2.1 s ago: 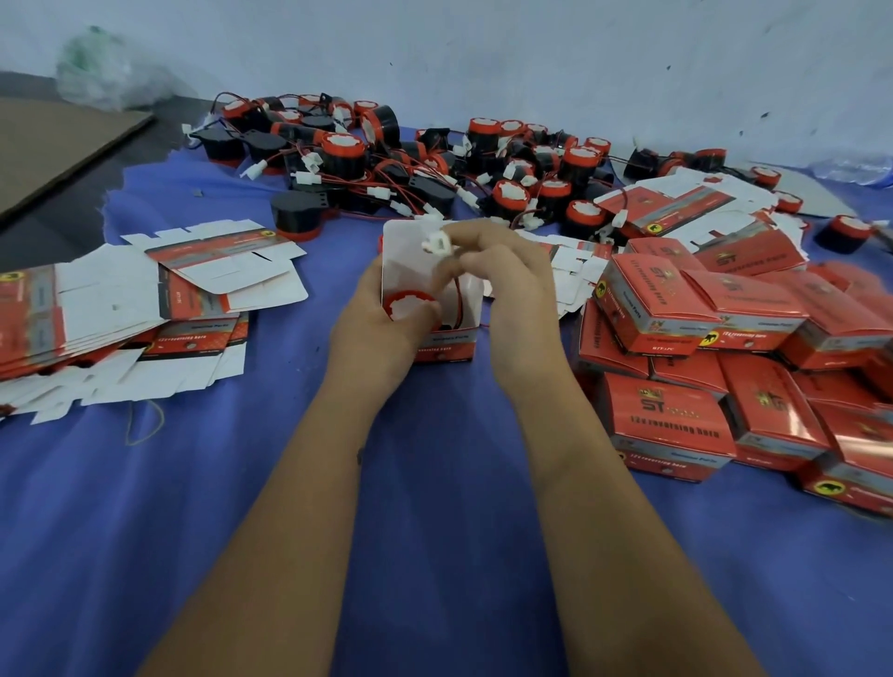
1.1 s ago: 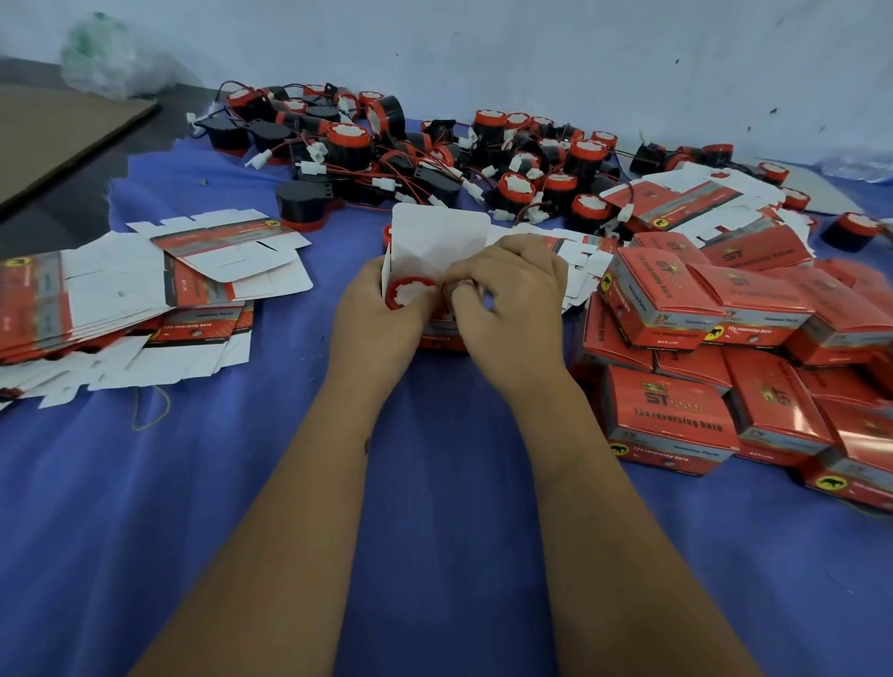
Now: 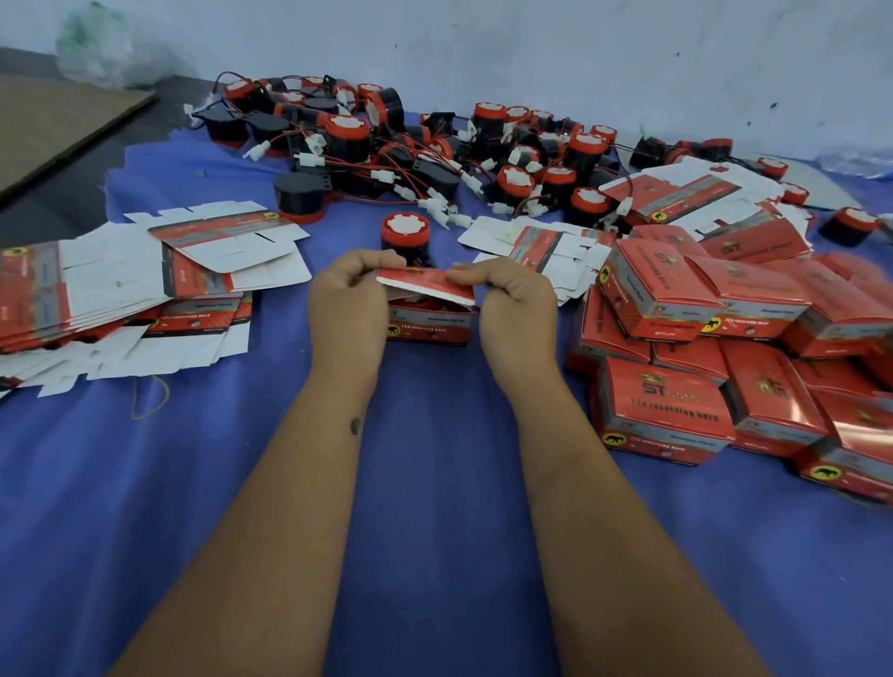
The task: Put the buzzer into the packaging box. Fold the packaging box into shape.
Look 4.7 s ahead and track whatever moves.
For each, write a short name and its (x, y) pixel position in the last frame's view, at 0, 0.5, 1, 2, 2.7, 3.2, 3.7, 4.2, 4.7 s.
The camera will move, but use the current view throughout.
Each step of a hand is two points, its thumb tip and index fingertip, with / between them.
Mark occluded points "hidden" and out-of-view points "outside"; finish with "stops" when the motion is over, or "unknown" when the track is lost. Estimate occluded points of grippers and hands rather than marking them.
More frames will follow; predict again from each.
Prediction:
red packaging box: (427, 306) (432, 295) (426, 289) (430, 292) (436, 282) (479, 252) (614, 268) (636, 296) (636, 296)
red packaging box: (537, 251) (537, 251) (537, 251) (537, 251) (537, 251) (537, 251) (537, 251) (531, 247) (443, 283)
left hand: (375, 284)/(401, 256) (410, 286)/(432, 251) (405, 300)/(431, 249) (396, 288)/(416, 262) (435, 309)/(444, 288) (413, 279)/(433, 249) (423, 310)/(441, 299) (450, 309)/(428, 277) (404, 304)/(388, 284)
right hand: (485, 301)/(450, 274) (437, 313)/(430, 268) (442, 302)/(435, 262) (455, 287)/(456, 279) (473, 297)/(452, 282) (463, 271)/(503, 243) (619, 288)/(640, 263) (481, 280)/(518, 256) (455, 305)/(476, 258)

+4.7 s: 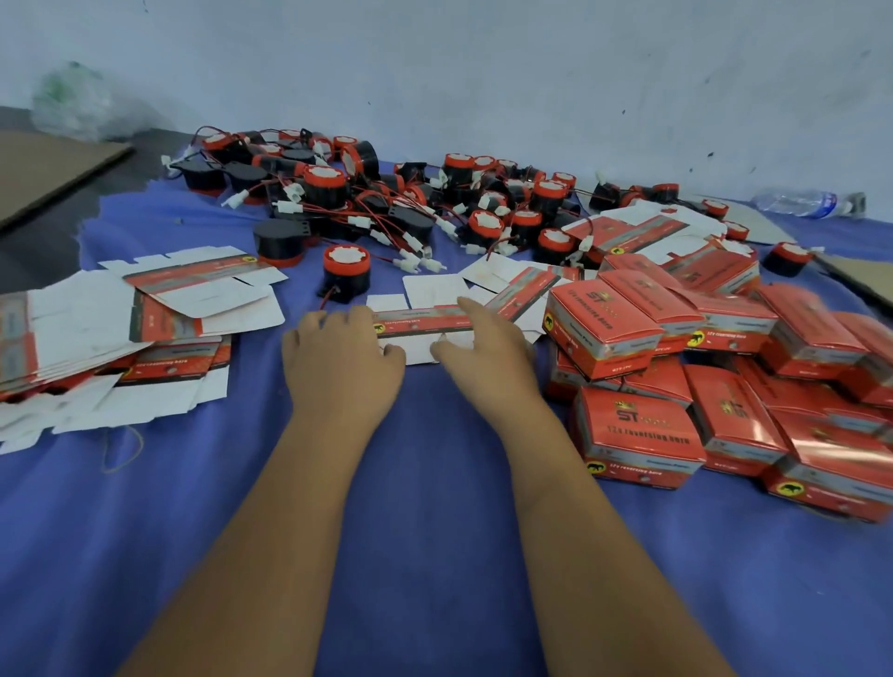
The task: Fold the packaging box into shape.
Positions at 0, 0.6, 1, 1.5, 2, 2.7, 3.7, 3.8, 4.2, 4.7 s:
red packaging box: (421, 321) (385, 290) (440, 284) (407, 292) (440, 291) (420, 308) (430, 319) (421, 313) (430, 308) (292, 238)
left hand: (384, 343)/(368, 324) (340, 273)/(346, 253) (436, 298)/(398, 225) (418, 290)/(348, 219) (445, 305)/(415, 239) (372, 258)/(403, 257) (407, 300)/(420, 285) (409, 304)/(416, 261) (400, 280)/(407, 255) (300, 245)/(270, 246)
right hand: (434, 342)/(453, 296) (421, 331)/(408, 337) (482, 295)/(474, 329) (432, 313)/(431, 326) (498, 290)/(496, 306) (449, 303)/(440, 274) (447, 304)/(424, 279) (436, 313)/(431, 269) (478, 270)/(447, 278) (399, 308)/(395, 277)

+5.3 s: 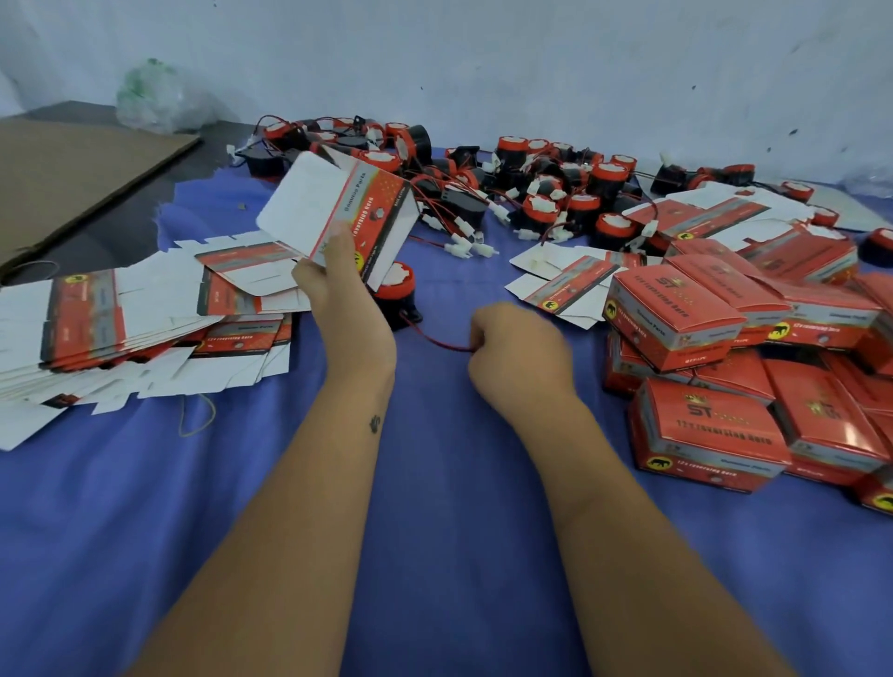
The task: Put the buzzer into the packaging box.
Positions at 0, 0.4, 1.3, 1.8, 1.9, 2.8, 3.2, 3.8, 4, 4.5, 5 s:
red packaging box: (352, 221) (404, 234) (382, 236) (445, 270) (443, 269) (460, 276) (454, 295) (442, 281) (431, 263) (435, 267) (439, 271)
red and black buzzer: (395, 295) (433, 308) (444, 314) (481, 270) (471, 274) (451, 296) (431, 294) (420, 297) stops
left hand: (338, 229)/(336, 230) (405, 240)/(379, 251) (412, 249)/(353, 250) (467, 317)/(437, 265) (460, 325)/(443, 266) (466, 312)/(445, 265) (441, 277)/(421, 245) (432, 273)/(410, 258) (425, 270)/(414, 262) unknown
right hand: (496, 350)/(482, 344) (523, 319)/(539, 274) (417, 329)/(451, 288) (465, 292)/(503, 225) (450, 301)/(494, 226) (477, 280)/(476, 299) (523, 253)/(468, 259) (452, 289)/(430, 292) (429, 274)/(448, 328) (410, 277)/(417, 322) (430, 270)/(427, 257)

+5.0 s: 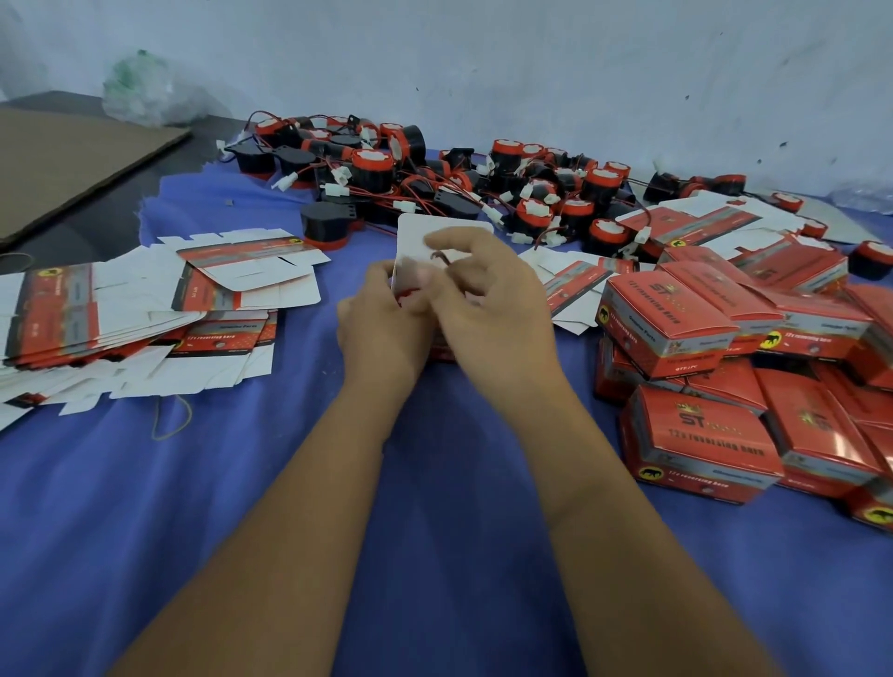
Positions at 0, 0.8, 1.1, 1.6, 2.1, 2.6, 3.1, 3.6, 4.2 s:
red packaging box: (430, 272) (450, 299) (457, 299) (456, 306) (451, 316) (450, 323) (450, 323) (449, 317) (455, 314)
red and black buzzer: (409, 296) (430, 298) (450, 313) (442, 309) (434, 307) hidden hidden hidden hidden
left hand: (431, 282)/(425, 271) (435, 292)/(438, 273) (454, 276)/(443, 274) (447, 287)/(438, 272) (406, 289)/(426, 263) (404, 296)/(426, 286) (441, 332)/(452, 285) (440, 300)/(444, 274) (435, 303)/(437, 283)
right hand: (420, 270)/(417, 257) (463, 300)/(465, 307) (481, 311)/(466, 316) (496, 282)/(501, 228) (489, 298)/(530, 241) (508, 325)/(477, 304) (476, 315)/(472, 311) (464, 316)/(470, 307) (484, 306)/(486, 303)

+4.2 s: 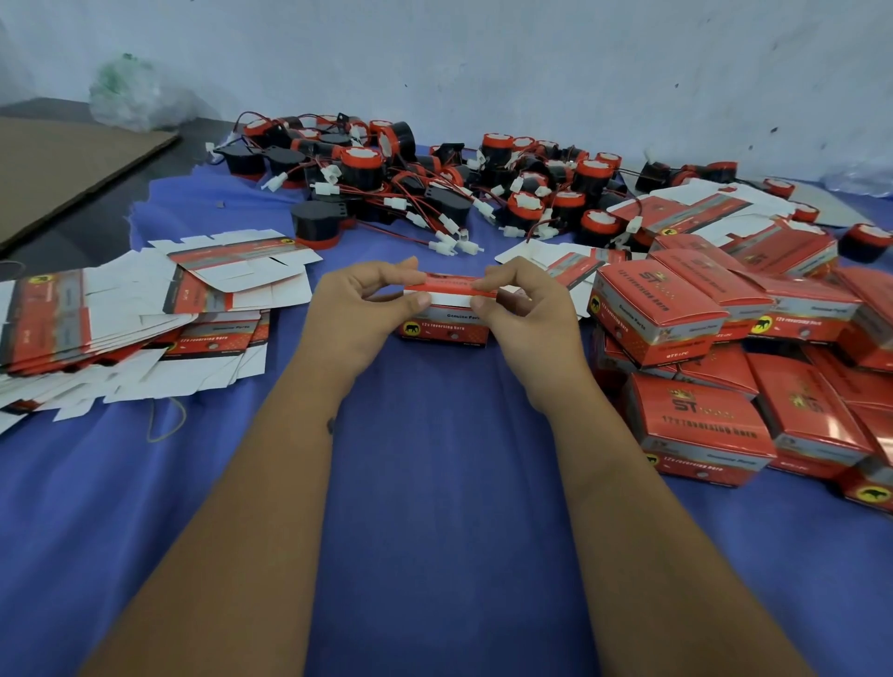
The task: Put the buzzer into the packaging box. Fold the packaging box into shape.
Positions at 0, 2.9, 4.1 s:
red packaging box: (446, 309) (625, 341) (625, 341)
red packaging box: (569, 271) (569, 271) (479, 261)
left hand: (426, 298)/(428, 278) (333, 245)/(401, 251) (333, 246)/(386, 246)
right hand: (476, 300)/(477, 297) (459, 283)/(502, 263) (501, 276)/(543, 252)

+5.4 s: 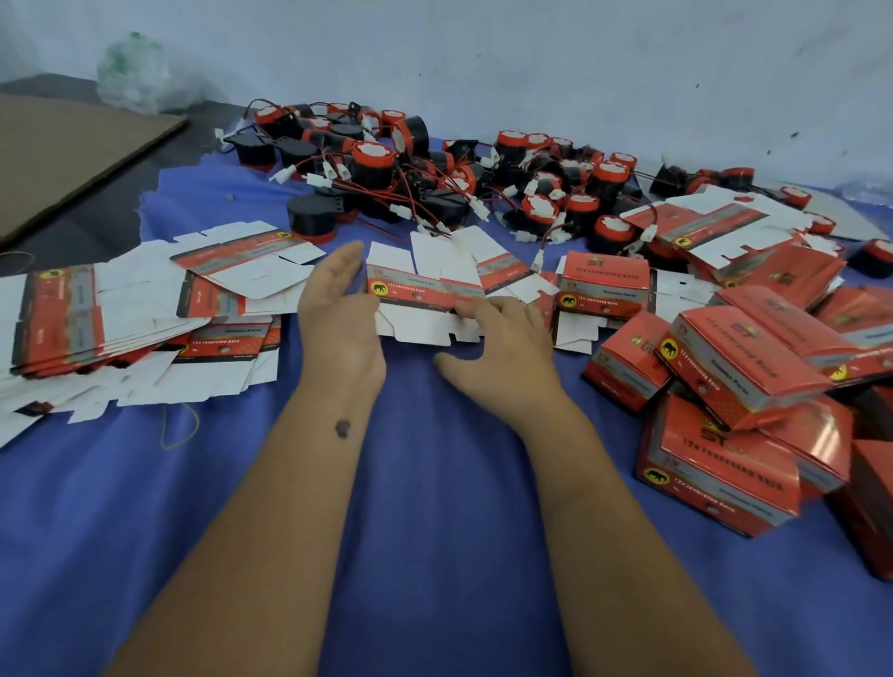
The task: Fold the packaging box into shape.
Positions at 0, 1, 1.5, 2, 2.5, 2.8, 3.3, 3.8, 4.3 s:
red packaging box: (424, 293) (502, 288) (468, 289) (471, 295) (479, 295) (467, 294) (465, 309) (461, 304) (467, 297)
left hand: (372, 308)/(362, 249) (486, 313)/(468, 230) (454, 273)/(438, 249) (431, 266)/(458, 232) (451, 281)/(466, 247) (429, 271)/(437, 222) (430, 278)/(452, 265) (438, 296)/(445, 248) (430, 259)/(429, 224)
right hand: (435, 351)/(452, 308) (567, 279)/(549, 288) (483, 277)/(481, 261) (478, 288)/(479, 263) (494, 269)/(493, 251) (518, 251)/(478, 242) (485, 290)/(476, 262) (470, 300)/(483, 260) (503, 269)/(482, 263)

